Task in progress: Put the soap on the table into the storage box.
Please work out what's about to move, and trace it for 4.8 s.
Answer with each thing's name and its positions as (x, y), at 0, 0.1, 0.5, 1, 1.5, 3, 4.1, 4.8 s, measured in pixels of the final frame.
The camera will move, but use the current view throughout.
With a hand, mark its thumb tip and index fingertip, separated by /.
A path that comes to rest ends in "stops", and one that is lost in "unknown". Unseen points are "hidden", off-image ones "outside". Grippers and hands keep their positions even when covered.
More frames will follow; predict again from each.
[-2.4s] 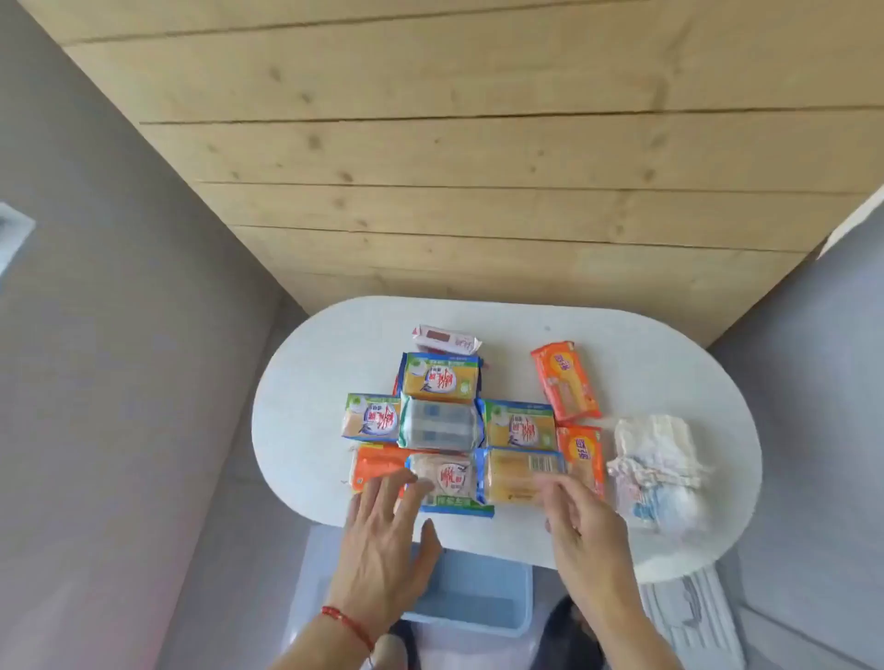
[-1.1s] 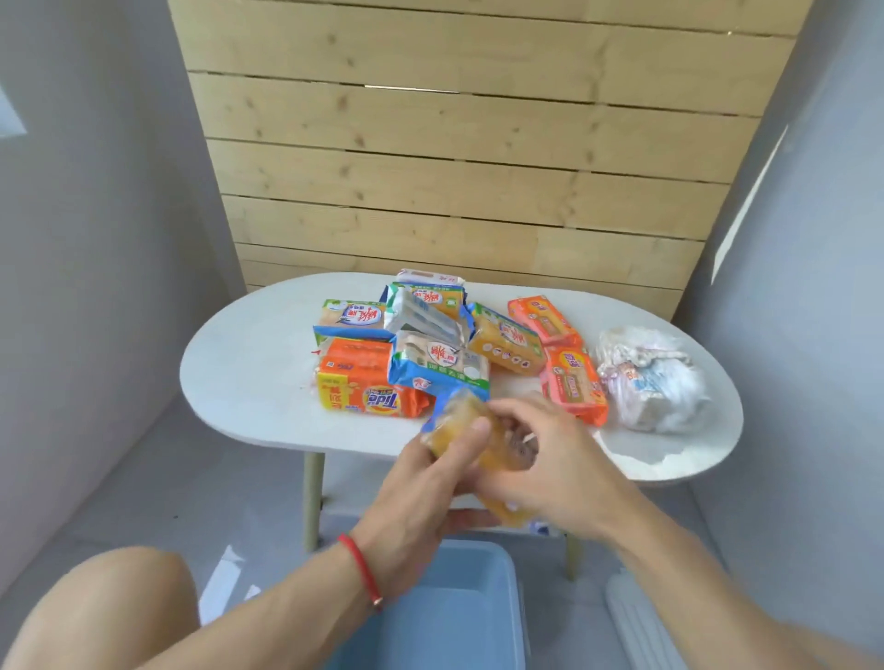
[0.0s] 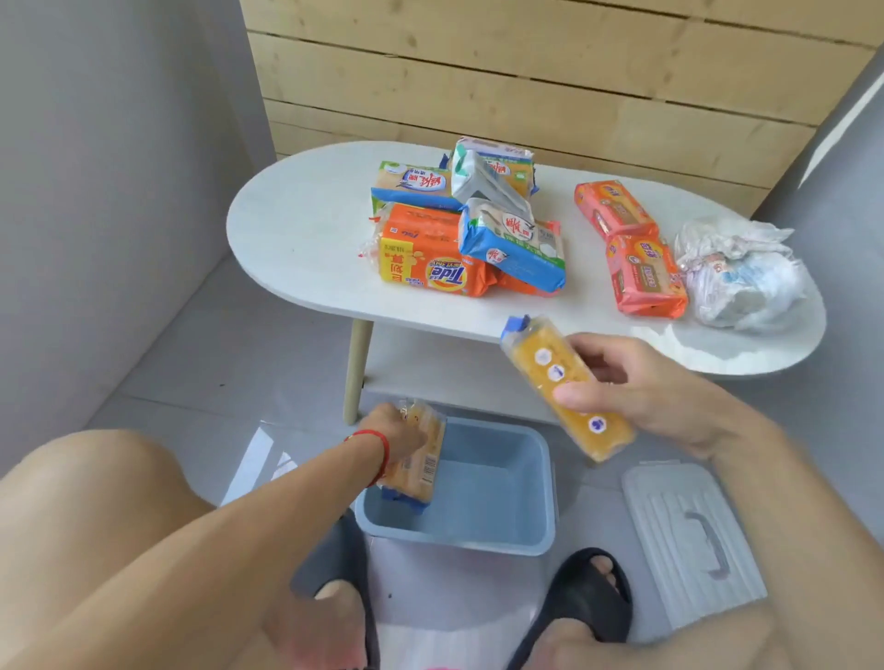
yellow soap bar in clear wrapper with blue ends: (413, 455) (401, 460) (375, 468) (376, 476) (422, 463) (454, 505) stops
yellow soap bar in green and blue wrapper: (568, 390) (512, 445) (450, 493) (405, 504) (415, 499) stops
orange-pink wrapped soap bar: (645, 273) (645, 273) (645, 273) (645, 273) (645, 273) (633, 266) (462, 466) (414, 467)
left hand: (420, 428)/(408, 428) (407, 436)/(393, 435) (368, 446)/(363, 449) (363, 455)/(358, 459) (407, 441)/(411, 457) (507, 356)/(485, 385) (384, 462)/(374, 457) (379, 473)/(373, 472)
right hand: (560, 396)/(535, 365) (498, 454)/(499, 433) (425, 495)/(464, 482) (419, 529)/(421, 519) (427, 451)/(420, 463) (616, 286)/(639, 272) (469, 473)/(474, 458) (446, 481)/(428, 453)

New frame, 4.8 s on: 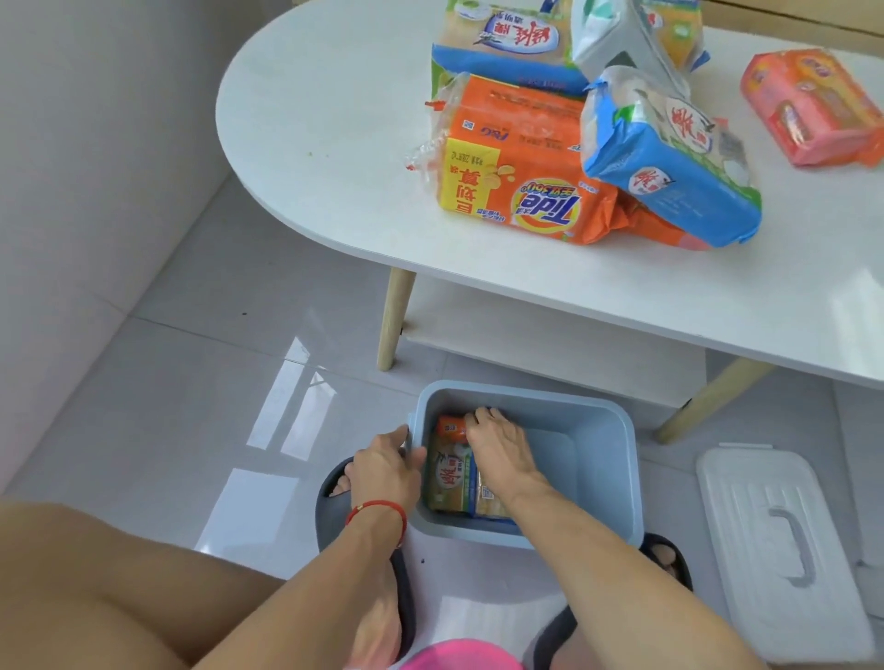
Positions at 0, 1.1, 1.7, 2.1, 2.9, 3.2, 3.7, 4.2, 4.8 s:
orange-pink wrapped soap bar: (456, 428) (481, 429) stops
white soap bar in blue and green wrapper: (671, 156) (674, 139) (778, 194) (799, 190) (873, 234) stops
soap bar in silvery white wrapper: (624, 39) (624, 39) (624, 39) (624, 39) (698, 56) (730, 122) (569, 507) (566, 487) (557, 493)
orange Tide soap multipack: (522, 160) (522, 160) (532, 167) (453, 155) stops
orange-pink wrapped soap bar: (663, 225) (663, 225) (663, 225) (663, 225) (665, 176) (743, 233) (833, 437) (648, 473) (563, 436)
left hand: (418, 443)/(411, 438) (523, 197)/(537, 92) (524, 209)/(498, 103) (650, 107)/outside (674, 123)/(589, 33) (684, 184)/(622, 59) (600, 498)/(549, 478) (577, 482)/(544, 454) (490, 471)/(499, 458)
right hand: (493, 450)/(473, 415) (660, 190)/(678, 78) (722, 207)/(786, 135) (742, 196)/(812, 149) (624, 159)/(708, 142) (692, 209)/(743, 233) (863, 470)/(809, 412) (658, 515)/(658, 428) (570, 452)/(577, 416)

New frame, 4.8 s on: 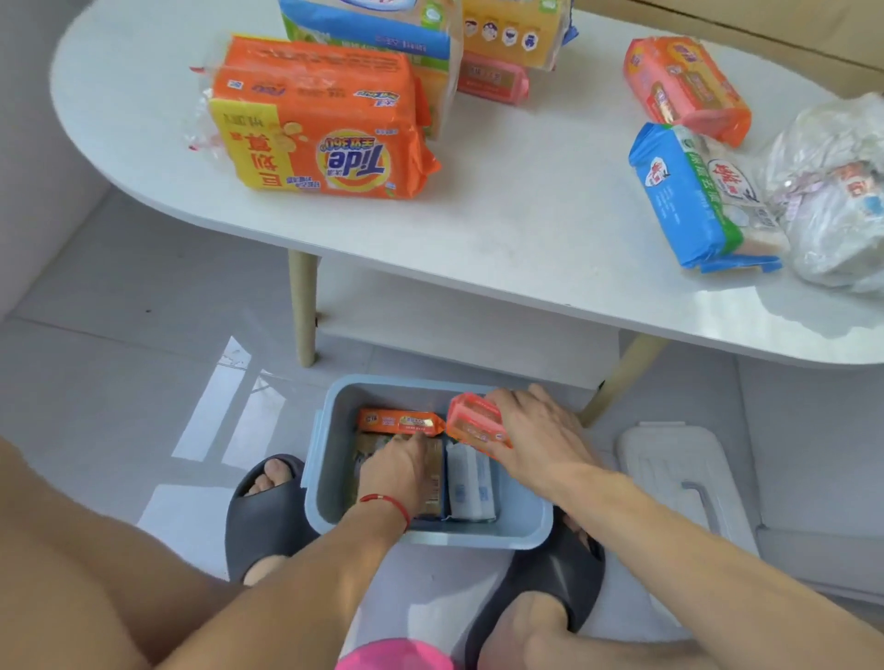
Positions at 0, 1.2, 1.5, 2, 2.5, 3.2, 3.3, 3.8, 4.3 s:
yellow soap bar in green and blue wrapper: (512, 28) (512, 28) (512, 28) (512, 28) (512, 28) (554, 52) (577, 95) (461, 445) (360, 485)
left hand: (410, 464)/(422, 450) (377, 480)/(376, 435) (383, 482)/(376, 435) (451, 382)/(479, 367) (439, 54)/(457, 10) (460, 79)/(487, 66) (516, 158)/(519, 145) (473, 424)/(465, 436) (388, 442)/(369, 410)
right hand: (484, 438)/(492, 402) (473, 492)/(469, 480) (467, 496)/(462, 486) (493, 385)/(476, 392) (555, 84)/(547, 5) (547, 68)/(570, 107) (584, 117)/(584, 149) (444, 503)/(467, 446) (445, 474)/(442, 460)

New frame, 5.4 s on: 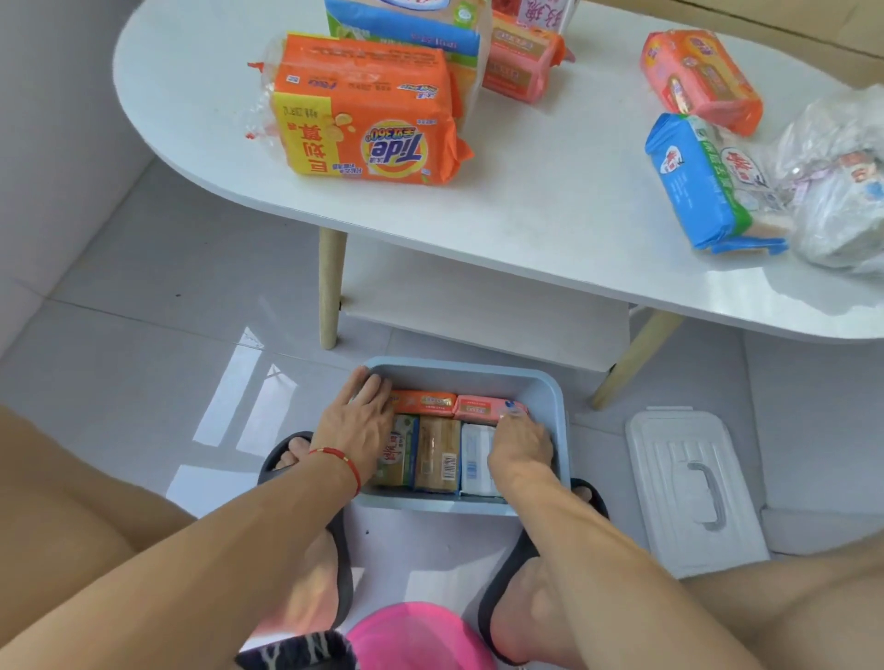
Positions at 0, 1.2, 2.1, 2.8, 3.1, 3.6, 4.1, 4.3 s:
orange-pink wrapped soap bar: (700, 81) (700, 81) (700, 81) (689, 69) (644, 156) (528, 414) (451, 444) (443, 454)
white soap bar in blue and green wrapper: (716, 182) (716, 182) (625, 120) (559, 175) (520, 260) (396, 432) (401, 470) (405, 448)
left hand: (383, 426)/(388, 394) (452, 393)/(466, 375) (653, 101)/(646, 127) (574, 162)/(550, 159) (527, 243)/(527, 230) (405, 411)/(393, 389) (410, 431)/(406, 404) (398, 452)/(401, 410)
right hand: (518, 444)/(517, 426) (535, 412)/(535, 432) (620, 121)/(617, 76) (677, 96)/(710, 67) (626, 182)/(694, 128) (533, 468)/(522, 351) (431, 471)/(467, 440) (432, 474)/(466, 427)

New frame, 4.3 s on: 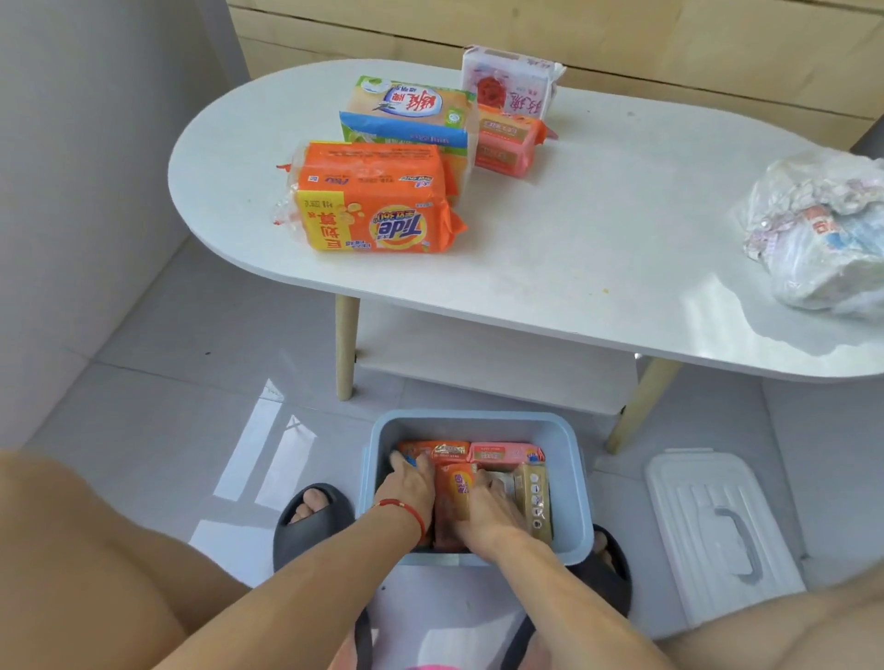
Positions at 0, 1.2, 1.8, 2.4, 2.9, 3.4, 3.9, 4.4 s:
orange-pink wrapped soap bar: (508, 142) (508, 142) (508, 142) (493, 141) (616, 195) (593, 507) (503, 494) (494, 504)
left hand: (412, 502)/(415, 459) (379, 478)/(370, 419) (472, 376)/(454, 393) (461, 146)/(459, 128) (565, 143)/(583, 114) (474, 419)/(503, 410) (403, 480)/(412, 455) (394, 486)/(401, 462)
right hand: (446, 525)/(479, 475) (460, 510)/(459, 495) (509, 372)/(527, 430) (487, 161)/(494, 124) (574, 175)/(610, 221) (579, 504)/(568, 495) (466, 506)/(526, 459) (462, 507)/(483, 497)

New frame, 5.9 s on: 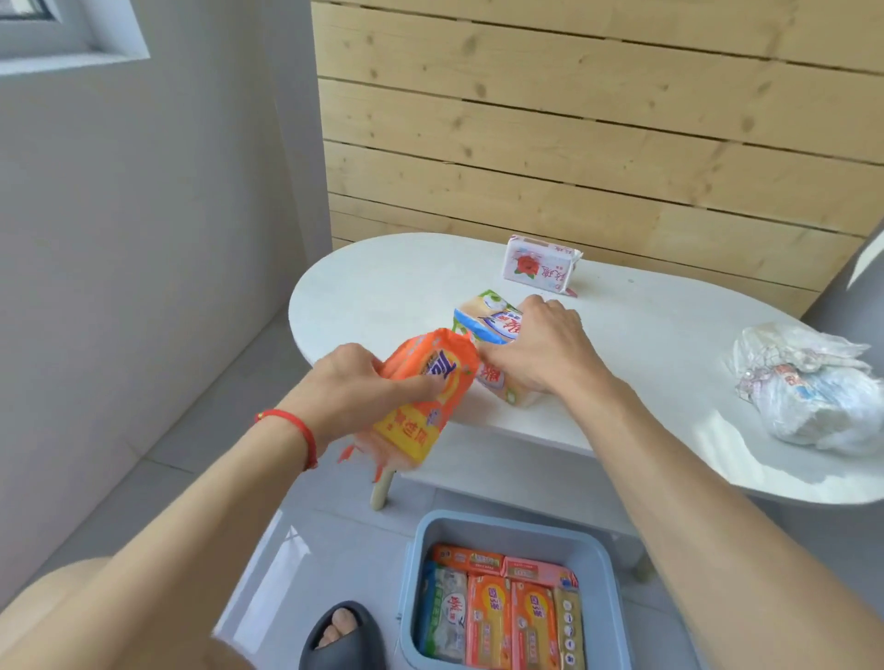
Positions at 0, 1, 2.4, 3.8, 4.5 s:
orange Tide soap multipack: (418, 395) (462, 609) stops
tan soap multipack with blue and green wrapper: (497, 343) (558, 609) (510, 625) stops
white soap pack with rose picture: (540, 265) (540, 265) (540, 265) (603, 478) (463, 545)
left hand: (442, 380)/(399, 402) (481, 573)/(464, 532) (529, 392)/(535, 390) (509, 455)/(534, 455) (428, 572)/(426, 556)
right hand: (472, 344)/(519, 323) (547, 591)/(574, 599) (588, 398)/(568, 394) (612, 504)/(601, 456) (475, 594)/(461, 542)

